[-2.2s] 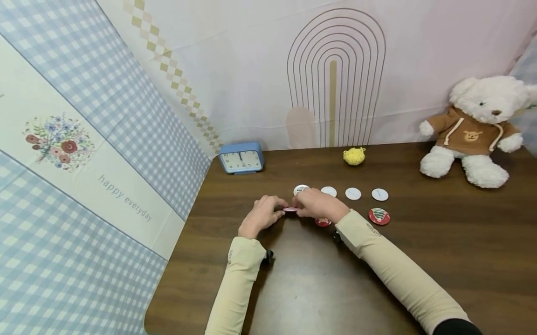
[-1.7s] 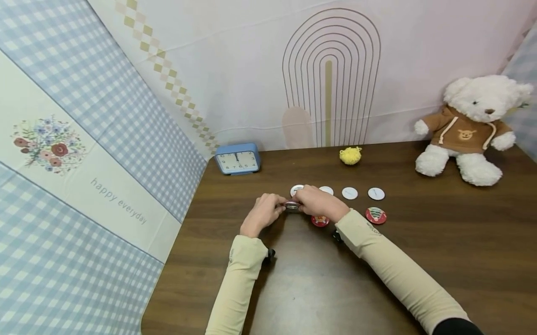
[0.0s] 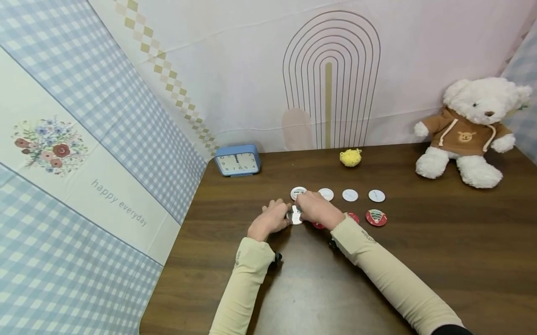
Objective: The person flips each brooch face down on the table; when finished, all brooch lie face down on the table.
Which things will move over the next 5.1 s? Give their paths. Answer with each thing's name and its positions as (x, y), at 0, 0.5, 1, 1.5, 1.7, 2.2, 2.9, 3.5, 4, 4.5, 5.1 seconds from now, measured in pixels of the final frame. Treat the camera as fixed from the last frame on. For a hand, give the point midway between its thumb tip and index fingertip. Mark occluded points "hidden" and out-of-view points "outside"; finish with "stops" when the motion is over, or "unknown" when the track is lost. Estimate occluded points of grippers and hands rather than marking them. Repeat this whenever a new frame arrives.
left hand: (292, 218) (292, 219) (304, 212) (317, 220) (319, 223) (318, 222) (318, 219) (316, 212) (313, 214) (316, 217) (317, 221)
right hand: (304, 214) (305, 214) (313, 208) (327, 220) (327, 223) (327, 224) (326, 217) (328, 212) (329, 213) (327, 212) (324, 215)

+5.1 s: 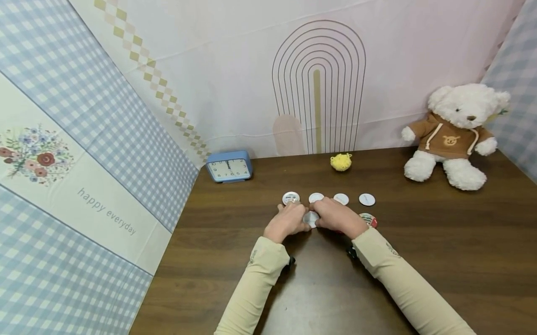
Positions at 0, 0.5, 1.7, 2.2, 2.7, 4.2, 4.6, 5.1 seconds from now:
left hand: (309, 225) (311, 224) (325, 219) (335, 224) (340, 227) (330, 221) (329, 219) (331, 217)
right hand: (316, 218) (319, 221) (330, 219) (342, 226) (348, 228) (346, 220) (345, 217) (342, 215)

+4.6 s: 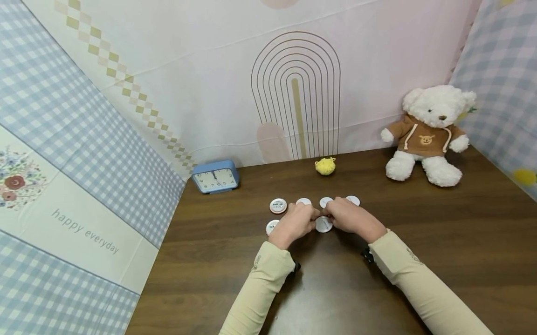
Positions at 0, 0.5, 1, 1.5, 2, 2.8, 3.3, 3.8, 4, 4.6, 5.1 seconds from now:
left hand: (315, 223) (317, 220) (318, 221) (319, 223) (320, 226) (339, 222) (351, 224) (348, 227) (345, 228) (339, 228) (338, 223)
right hand: (330, 220) (328, 218) (327, 217) (328, 218) (328, 219) (344, 217) (357, 224) (360, 227) (360, 227) (351, 227) (351, 221)

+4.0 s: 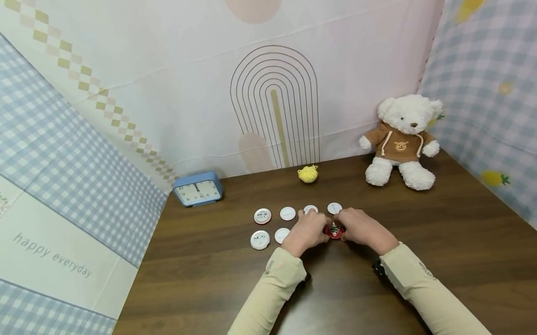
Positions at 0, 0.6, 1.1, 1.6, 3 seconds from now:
left hand: (329, 234) (323, 235) (322, 229) (321, 227) (327, 229)
right hand: (343, 233) (335, 233) (334, 227) stops

